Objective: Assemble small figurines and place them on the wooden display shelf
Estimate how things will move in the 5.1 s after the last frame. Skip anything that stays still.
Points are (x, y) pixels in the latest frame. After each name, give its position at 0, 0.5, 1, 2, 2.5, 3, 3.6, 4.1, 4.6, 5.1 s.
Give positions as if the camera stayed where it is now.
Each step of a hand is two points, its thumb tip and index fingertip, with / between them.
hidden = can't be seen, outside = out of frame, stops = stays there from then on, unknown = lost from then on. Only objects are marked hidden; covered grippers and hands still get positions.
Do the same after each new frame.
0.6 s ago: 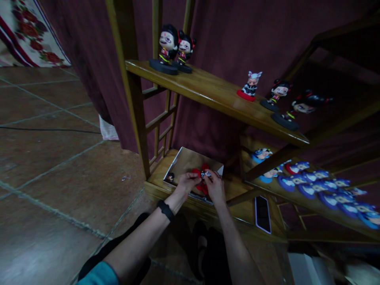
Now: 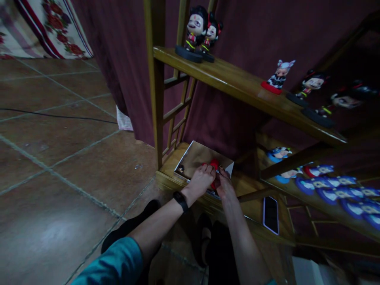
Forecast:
small white and black figurine on red base: (216, 172) (217, 171) (214, 168) (211, 169) (211, 168) (212, 170) (209, 167) (211, 167) stops
left hand: (211, 176)/(215, 172) (211, 173)/(215, 170) (214, 170)/(212, 170) (208, 172)/(205, 170) (208, 170)/(208, 169) (210, 169)/(209, 166) (208, 167)/(209, 167) (208, 169)/(210, 165) stops
right hand: (215, 172)/(217, 168) (215, 172)/(216, 168) (214, 171)/(214, 167) (211, 174)/(208, 167) (218, 170)/(215, 166) (220, 170)/(217, 166) (214, 169)/(213, 166) (213, 170)/(212, 167) (216, 167)/(214, 164) (211, 170)/(210, 164)

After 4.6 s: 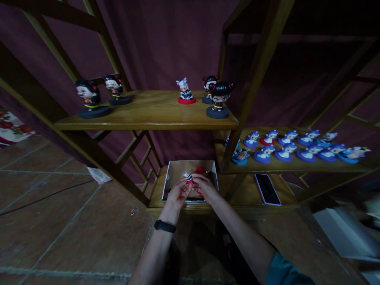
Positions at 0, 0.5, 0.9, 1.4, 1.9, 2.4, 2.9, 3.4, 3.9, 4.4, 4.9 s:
small white and black figurine on red base: (189, 179) (188, 178) (192, 176) (190, 180) (191, 182) (189, 181) (190, 175) (191, 189) (201, 241) (199, 240) (194, 240)
left hand: (188, 182)/(187, 178) (190, 182)/(187, 178) (192, 180)/(189, 176) (188, 180)/(187, 177) (190, 180)/(188, 179) (186, 180)/(187, 179) (189, 180)/(189, 174) (190, 197)/(189, 189) (201, 248)/(199, 238) (198, 242)/(196, 240) (194, 239)/(193, 238)
right hand: (193, 179)/(191, 176) (191, 183)/(188, 178) (196, 177)/(194, 174) (194, 179)/(193, 176) (194, 179)/(193, 175) (193, 179)/(192, 177) (194, 178)/(193, 174) (198, 195)/(195, 188) (212, 249)/(208, 234) (208, 244)/(204, 233) (201, 246)/(197, 231)

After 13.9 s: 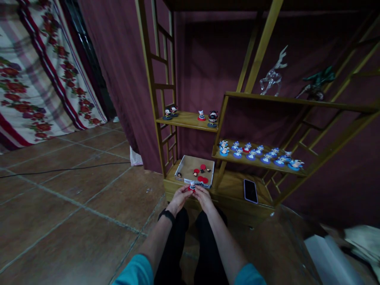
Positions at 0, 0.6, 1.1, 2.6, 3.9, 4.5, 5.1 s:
left hand: (193, 192)/(192, 185) (193, 193)/(192, 187) (193, 193)/(188, 189) (195, 193)/(189, 189) (195, 194)/(192, 189) (192, 192)/(191, 187) (189, 184)/(191, 187)

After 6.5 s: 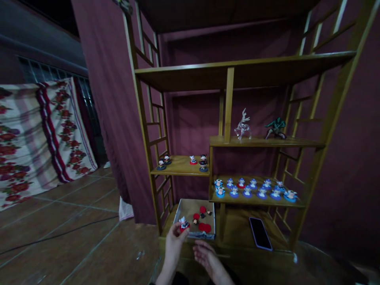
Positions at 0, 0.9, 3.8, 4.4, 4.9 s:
small white and black figurine on red base: (184, 224) (182, 160) hidden hidden (185, 160)
left hand: (188, 230)/(184, 225) (186, 164)/(182, 161) unknown

